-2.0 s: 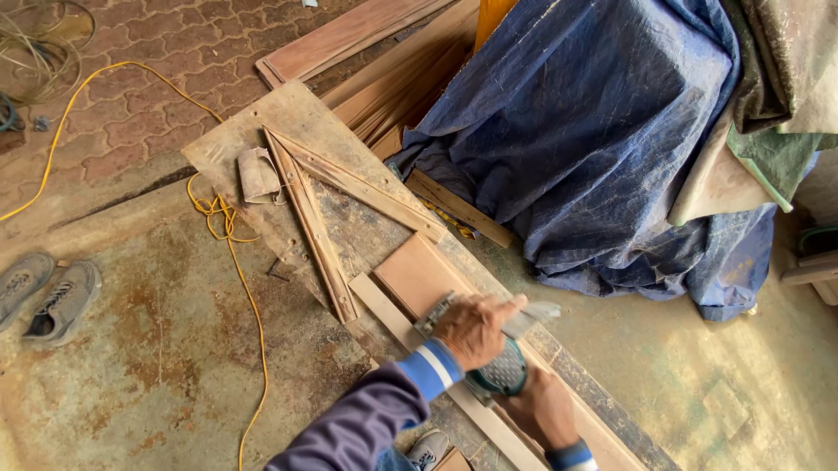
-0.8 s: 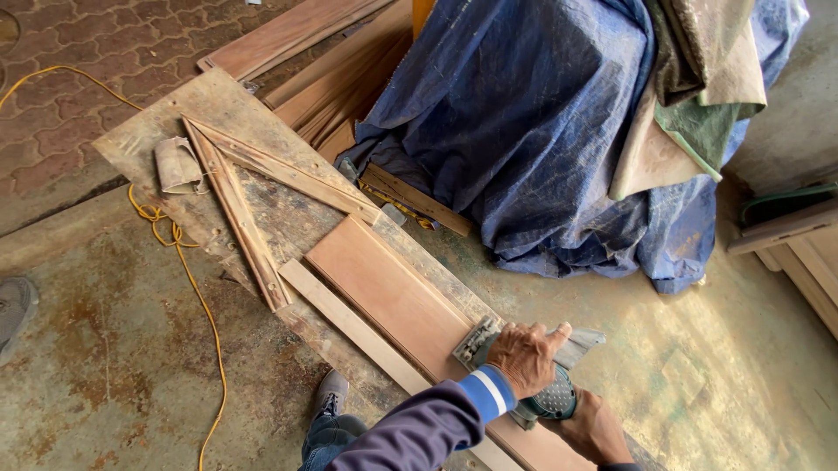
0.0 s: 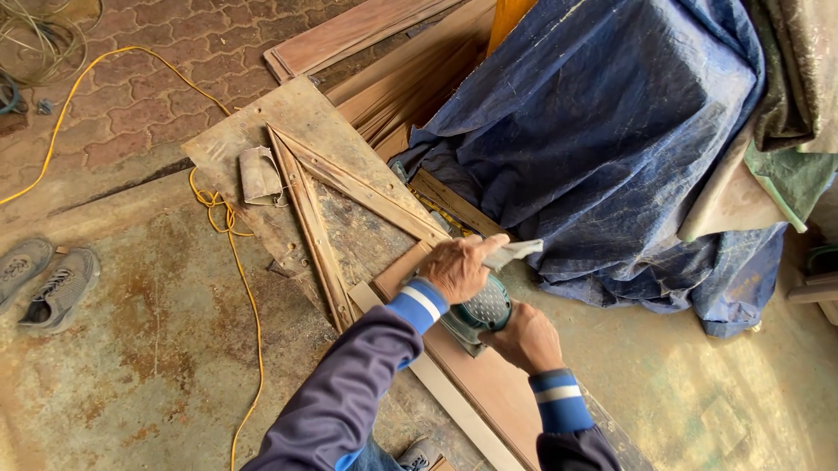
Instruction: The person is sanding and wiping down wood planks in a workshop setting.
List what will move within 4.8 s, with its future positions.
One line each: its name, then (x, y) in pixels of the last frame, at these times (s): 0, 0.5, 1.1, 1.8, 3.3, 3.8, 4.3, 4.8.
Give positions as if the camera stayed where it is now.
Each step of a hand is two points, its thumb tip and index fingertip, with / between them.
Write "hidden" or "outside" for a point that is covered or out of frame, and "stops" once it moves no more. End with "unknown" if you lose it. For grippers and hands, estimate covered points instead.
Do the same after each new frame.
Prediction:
teal electric sander: (481, 306) (457, 282) (528, 356) outside (511, 404) (443, 328) (430, 323) (532, 439)
folded gray sandpaper: (515, 253) (489, 229) (570, 308) (679, 455) (550, 355) (477, 279) (461, 271) (561, 390)
left hand: (481, 262)/(502, 232) (459, 240)/(479, 208) (535, 311)/(558, 287) (643, 449)/(663, 424) (515, 356)/(537, 334) (447, 282)/(473, 256) (448, 275)/(463, 261) (554, 390)/(567, 370)
right hand: (484, 335)/(496, 316) (459, 312)/(475, 293) (524, 386)/(542, 363) outside (504, 430)/(525, 399) (436, 355)/(462, 341) (423, 355)/(444, 349) outside/(549, 456)

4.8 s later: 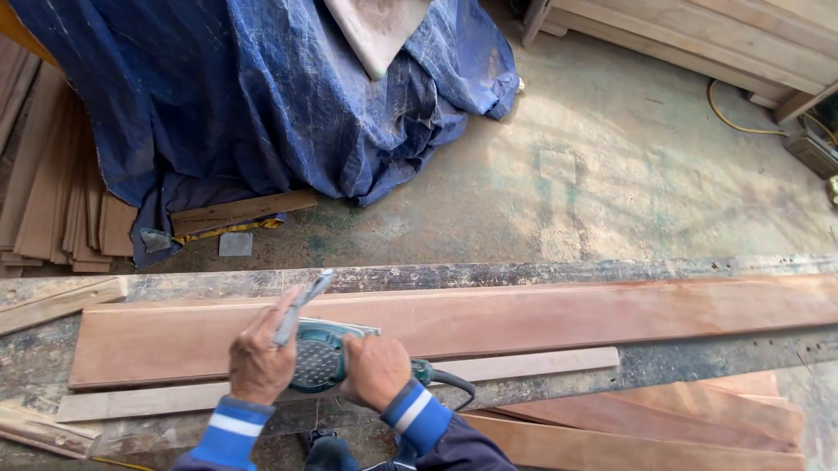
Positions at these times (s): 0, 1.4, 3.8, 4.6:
teal electric sander: (318, 360) (479, 300) (535, 315) (299, 318)
folded gray sandpaper: (301, 305) (463, 247) (535, 267) (275, 257)
left hand: (293, 313)/(292, 287) (450, 276)/(442, 242) (521, 284)/(515, 257) (256, 289)/(251, 250)
right hand: (354, 371)/(354, 351) (495, 318)/(499, 290) (557, 350)/(555, 328) (329, 332)/(338, 308)

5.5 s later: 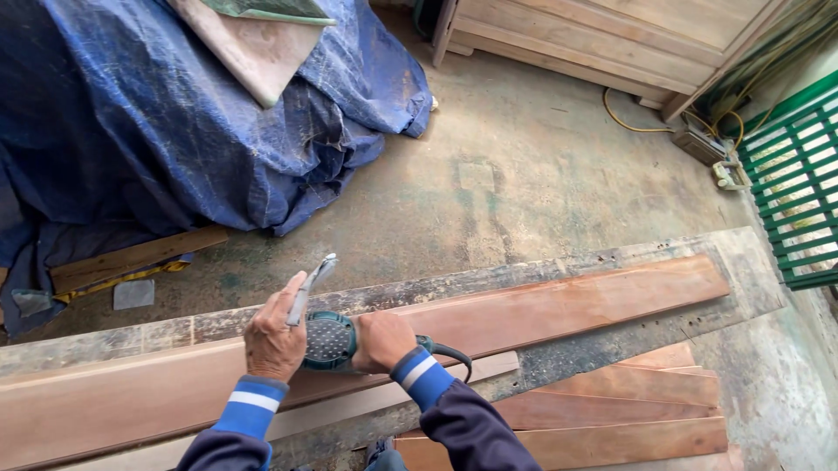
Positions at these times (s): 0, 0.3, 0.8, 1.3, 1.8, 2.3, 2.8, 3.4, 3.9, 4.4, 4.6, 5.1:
teal electric sander: (327, 341) (417, 316) (562, 297) (615, 287) (550, 283) (440, 298) (532, 295) (571, 326) (497, 341) (383, 364) (390, 366) (518, 339)
folded gray sandpaper: (309, 287) (376, 270) (562, 251) (646, 255) (572, 242) (453, 249) (548, 250) (586, 283) (507, 295) (384, 315) (390, 315) (528, 291)
left hand: (301, 301)/(299, 272) (369, 288)/(364, 263) (547, 264)/(555, 240) (623, 256)/(642, 242) (555, 241)/(566, 228) (442, 248)/(440, 239) (534, 250)/(535, 240) (565, 291)/(570, 275) (487, 299)/(494, 281) (370, 321)/(378, 304) (378, 319)/(378, 303) (506, 290)/(510, 276)
right hand: (362, 350)/(362, 338) (444, 338)/(466, 328) (563, 325)/(571, 315) (613, 312)/(624, 306) (563, 305)/(572, 292) (471, 312)/(470, 305) (544, 319)/(550, 302) (580, 344)/(582, 324) (513, 356)/(517, 338) (426, 380)/(422, 366) (432, 378)/(427, 365) (537, 354)/(532, 328)

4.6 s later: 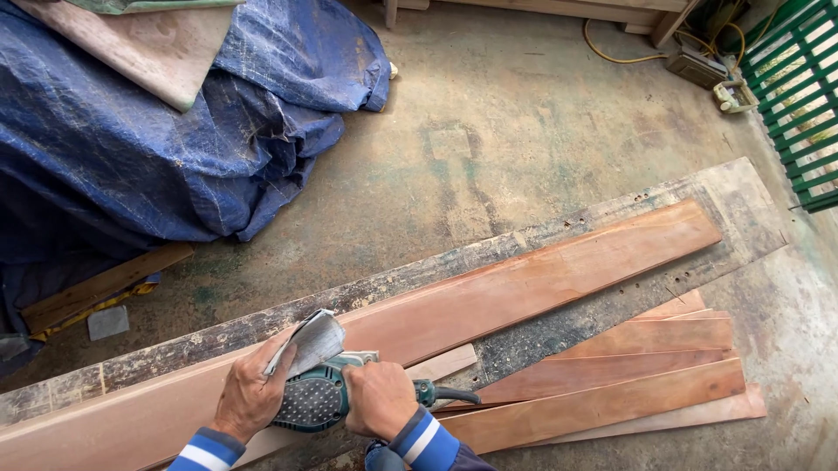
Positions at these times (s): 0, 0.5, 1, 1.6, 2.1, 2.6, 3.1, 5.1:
teal electric sander: (312, 399) (459, 344) (537, 321) (459, 361) (335, 408) (161, 470) (217, 458) (532, 348)
folded gray sandpaper: (309, 341) (463, 291) (544, 271) (461, 311) (326, 354) (151, 404) (208, 395) (495, 310)
left hand: (293, 350)/(295, 330) (438, 294)/(443, 276) (523, 284)/(524, 261) (432, 329)/(440, 295) (302, 370)/(310, 342) (133, 425)/(143, 402) (179, 412)/(189, 389) (482, 343)/(469, 302)
right hand: (362, 404)/(358, 390) (483, 357)/(479, 328) (550, 339)/(551, 314) (475, 374)/(467, 337) (373, 408)/(363, 374) (218, 469)/(226, 451) (267, 461)/(271, 439) (570, 327)/(548, 308)

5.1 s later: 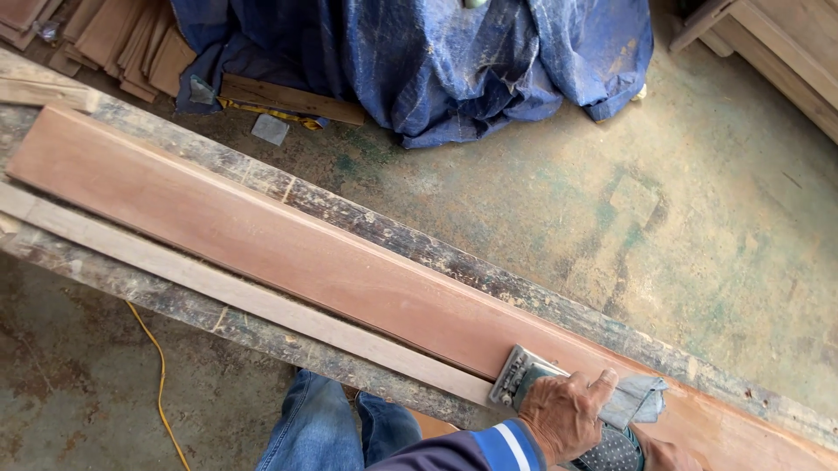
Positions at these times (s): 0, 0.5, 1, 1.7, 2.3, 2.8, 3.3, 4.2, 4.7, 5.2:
teal electric sander: (602, 446) (495, 394) (306, 322) (207, 277) (472, 335) (613, 416) (586, 406) (276, 272) (297, 276) (497, 354)
folded gray sandpaper: (632, 399) (510, 341) (315, 259) (210, 207) (488, 270) (645, 361) (615, 344) (286, 200) (320, 208) (537, 301)
left hand: (594, 414)/(608, 369) (472, 354)/(491, 310) (280, 268)/(297, 229) (182, 216)/(191, 188) (453, 278)/(465, 245) (612, 374)/(624, 338) (581, 361)/(593, 323) (260, 207)/(269, 185) (297, 210)/(309, 191) (514, 294)/(529, 277)
right hand: (635, 454)/(625, 419) (533, 453)/(523, 407) (345, 345)/(346, 313) (256, 294)/(265, 285) (489, 360)/(504, 327) unknown

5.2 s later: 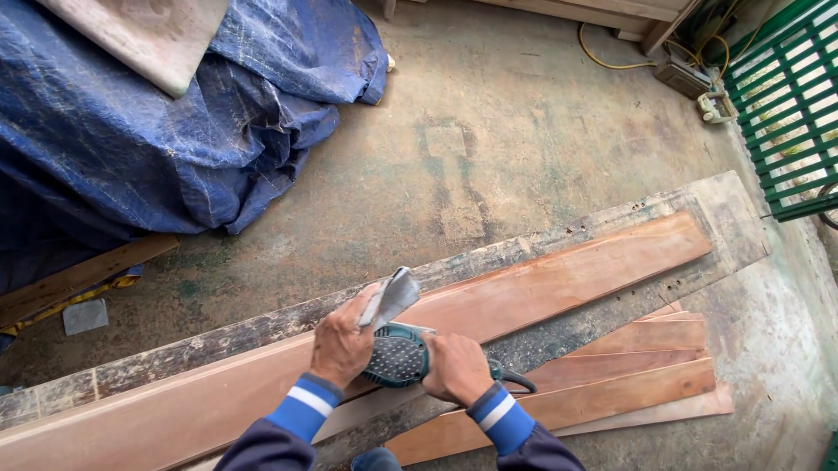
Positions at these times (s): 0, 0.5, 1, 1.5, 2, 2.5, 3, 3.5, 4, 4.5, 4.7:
teal electric sander: (395, 356) (548, 303) (593, 304) (499, 336) (491, 336) (453, 349) (490, 330) (558, 294) (604, 278) (565, 288) (537, 297)
folded gray sandpaper: (392, 297) (561, 248) (609, 251) (520, 285) (524, 282) (487, 295) (521, 275) (586, 240) (637, 227) (600, 241) (574, 251)
left hand: (371, 307)/(374, 285) (540, 255)/(546, 237) (581, 263)/(590, 241) (499, 285)/(509, 268) (496, 286)/(513, 266) (458, 297)/(483, 277) (491, 279)/(510, 258) (555, 248)/(573, 227) (604, 231)/(623, 213) (571, 240)/(590, 228) (546, 251)/(566, 239)
right hand: (434, 368)/(424, 343) (554, 322)/(561, 300) (598, 324)/(605, 308) (503, 360)/(516, 343) (485, 359)/(507, 346) (448, 372)/(470, 354) (485, 352)/(506, 338) (559, 319)/(574, 303) (600, 304)/(616, 295) (562, 318)/(578, 309) (534, 328)/(552, 320)

